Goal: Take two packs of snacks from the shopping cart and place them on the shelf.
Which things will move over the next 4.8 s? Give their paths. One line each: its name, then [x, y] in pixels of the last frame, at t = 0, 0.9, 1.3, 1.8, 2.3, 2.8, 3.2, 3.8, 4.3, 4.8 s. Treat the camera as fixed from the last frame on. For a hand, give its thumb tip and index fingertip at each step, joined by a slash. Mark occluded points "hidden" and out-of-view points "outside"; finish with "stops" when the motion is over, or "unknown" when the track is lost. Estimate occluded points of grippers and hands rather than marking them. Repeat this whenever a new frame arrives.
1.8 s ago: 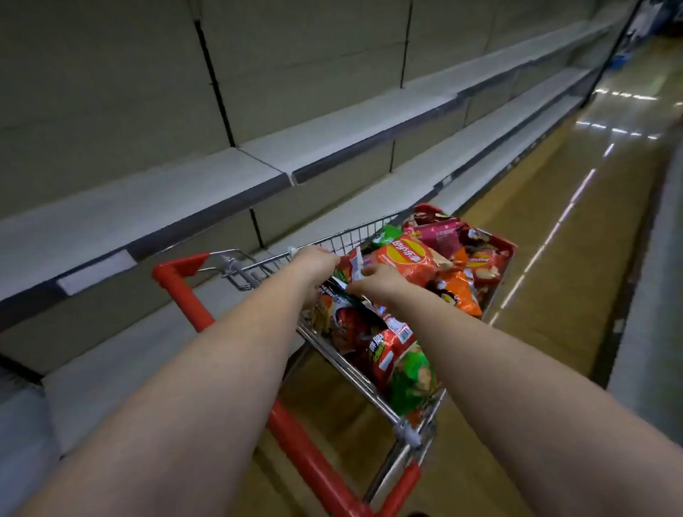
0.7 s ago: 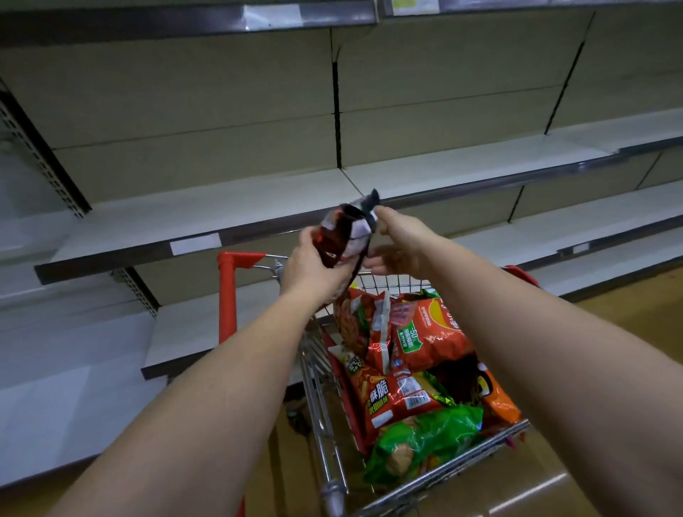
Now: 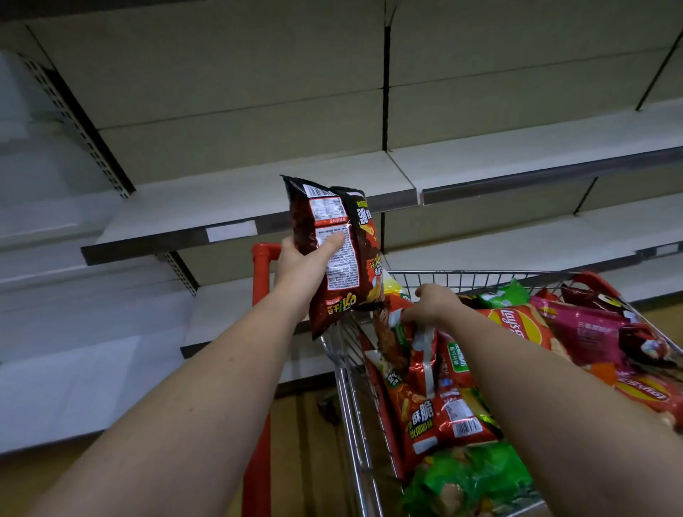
dark brown potato sticks bag: [336, 253] [391, 192] [599, 118] outside outside outside outside outside outside outside
orange and white potato sticks bag: [410, 336] [486, 206] outside outside outside outside outside outside outside outside
left hand: [342, 232]/[314, 234] [420, 171]/[365, 176] [634, 101]/[557, 67] outside outside outside outside outside outside outside
right hand: [402, 309]/[417, 305] [461, 239]/[482, 221] [583, 199]/[605, 183] outside outside outside outside outside outside outside

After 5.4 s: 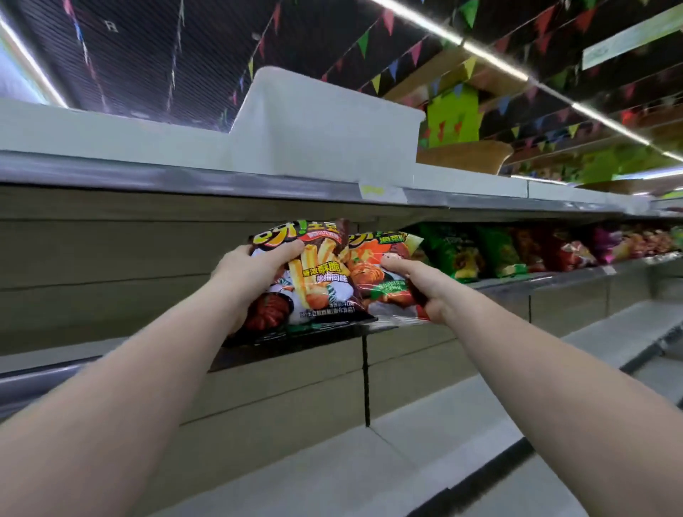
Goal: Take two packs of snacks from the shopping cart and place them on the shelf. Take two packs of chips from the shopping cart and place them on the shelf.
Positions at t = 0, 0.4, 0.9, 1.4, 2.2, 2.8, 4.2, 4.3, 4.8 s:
dark brown potato sticks bag: [302, 281] [342, 265] [379, 256] [382, 258] [387, 260] [384, 262] hidden hidden hidden
orange and white potato sticks bag: [382, 277] [371, 262] [379, 262] hidden hidden hidden hidden hidden hidden
left hand: [310, 243]/[286, 256] [342, 236]/[293, 249] [356, 249]/[348, 256] [377, 252]/[350, 250] [359, 240]/[342, 242] [199, 284]/[184, 284] unknown
right hand: [374, 266]/[374, 275] [367, 254]/[368, 261] [368, 265]/[368, 262] [387, 243]/[378, 250] [383, 242]/[382, 229] [234, 291]/[209, 289] unknown

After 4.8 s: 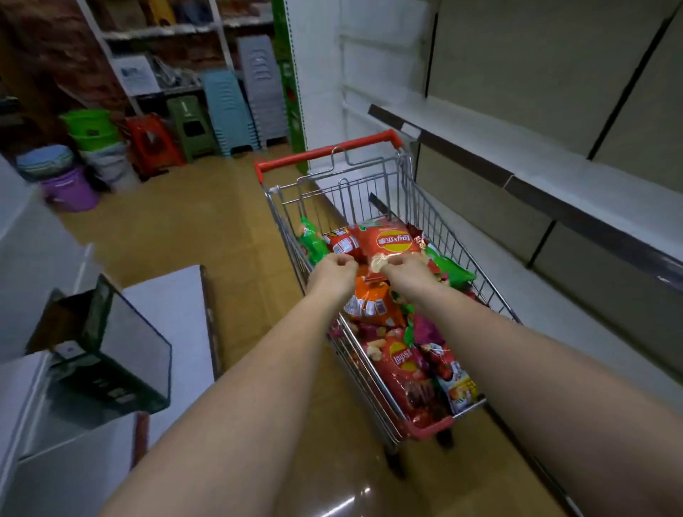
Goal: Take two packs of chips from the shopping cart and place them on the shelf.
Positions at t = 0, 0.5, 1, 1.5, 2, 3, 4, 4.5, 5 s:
red Lay's chips bag: [388, 243] [391, 256] [397, 273] [400, 243] [384, 219] [468, 111] [486, 119] [527, 150] [606, 209]
green Lay's cucumber chips bag: [450, 269] [450, 269] [450, 269] [450, 269] [429, 279] [504, 139] [547, 25] [565, 64] outside
left hand: [351, 257]/[356, 257] [384, 215]/[387, 215] [394, 228]/[405, 225] [391, 226]/[414, 213] [386, 205]/[391, 194] [461, 99]/[471, 78] [490, 72]/[497, 30] unknown
right hand: [383, 265]/[384, 265] [400, 228]/[405, 232] [398, 238]/[418, 247] [412, 201]/[414, 193] [407, 259]/[453, 270] [510, 99]/[520, 122] outside/[614, 7] [563, 38]/[632, 11] outside

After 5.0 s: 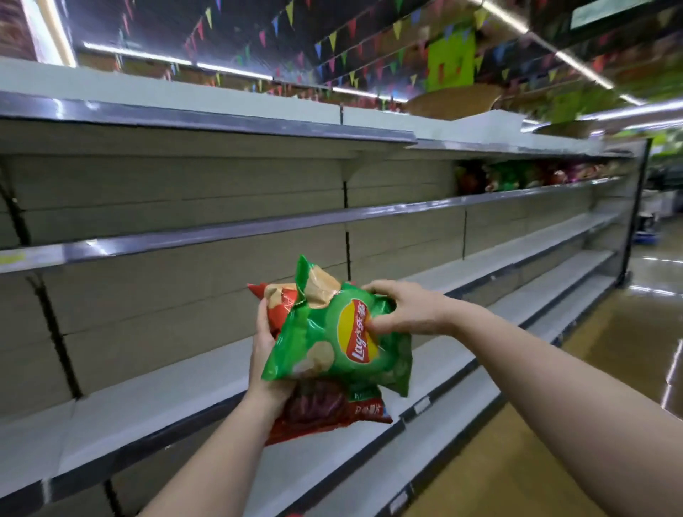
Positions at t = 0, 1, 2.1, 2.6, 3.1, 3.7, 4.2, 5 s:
red Lay's chips bag: [320, 394] [520, 203] [516, 175] [489, 174] [484, 176] [493, 172] stops
green Lay's cucumber chips bag: [341, 336] [554, 210] [529, 175] [500, 173] [493, 178] [489, 178] [487, 180] [495, 175]
left hand: [317, 325]/[282, 289] [514, 199]/[483, 186] [505, 165]/[480, 167] [470, 172]/[467, 174] [474, 172]/[459, 171] [485, 166]/[473, 172] [482, 174]/[470, 183] [475, 167]/[465, 166]
right hand: [359, 329]/[351, 295] [566, 197]/[566, 206] [533, 163]/[528, 172] [500, 163]/[496, 170] [491, 171]/[484, 176] [482, 175]/[481, 175] [483, 182]/[478, 173] [485, 171]/[480, 169]

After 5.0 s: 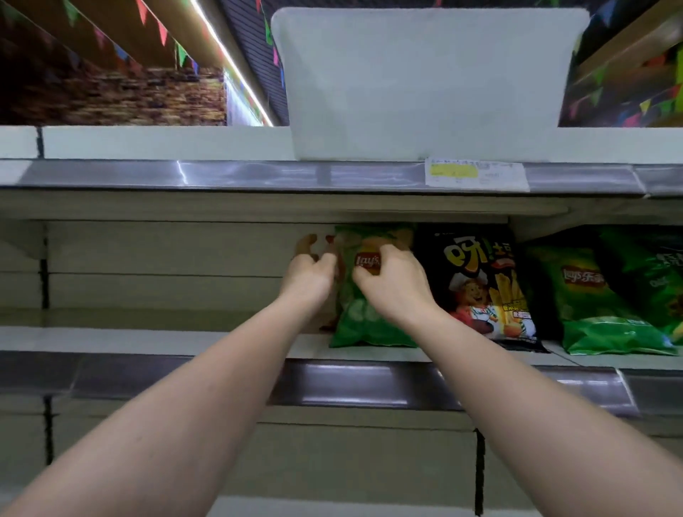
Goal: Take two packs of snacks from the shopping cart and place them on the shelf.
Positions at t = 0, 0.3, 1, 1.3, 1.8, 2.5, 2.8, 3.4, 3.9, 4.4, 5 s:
green Lay's cucumber chips bag: [374, 286] [390, 289] stops
left hand: [330, 245]/[316, 239] [186, 260]/[189, 257] unknown
right hand: [354, 261]/[367, 254] [219, 283]/[226, 262] unknown

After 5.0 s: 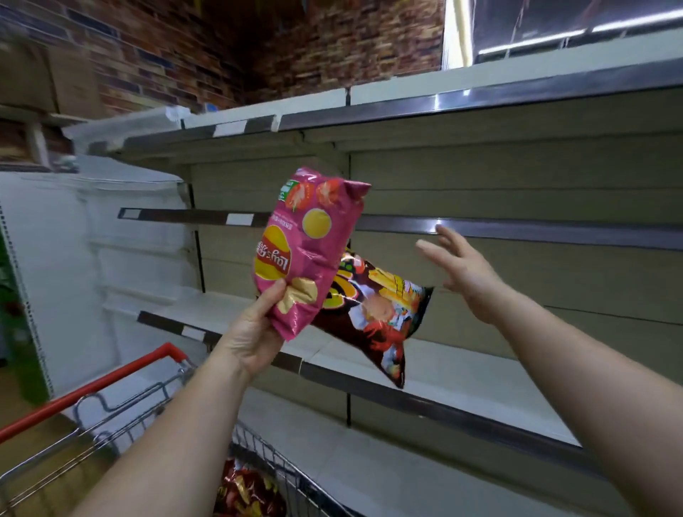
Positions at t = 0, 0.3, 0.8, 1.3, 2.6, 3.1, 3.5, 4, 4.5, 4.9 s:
pink Lay's chips bag: [304, 250] [368, 268] [652, 271] hidden outside outside outside outside outside outside
dark brown potato sticks bag: [368, 309] [440, 351] outside hidden outside outside outside outside hidden hidden
left hand: [287, 289]/[300, 269] [349, 299]/[362, 285] [613, 299]/[606, 251] unknown
right hand: [413, 244]/[429, 225] [411, 338]/[418, 300] outside unknown

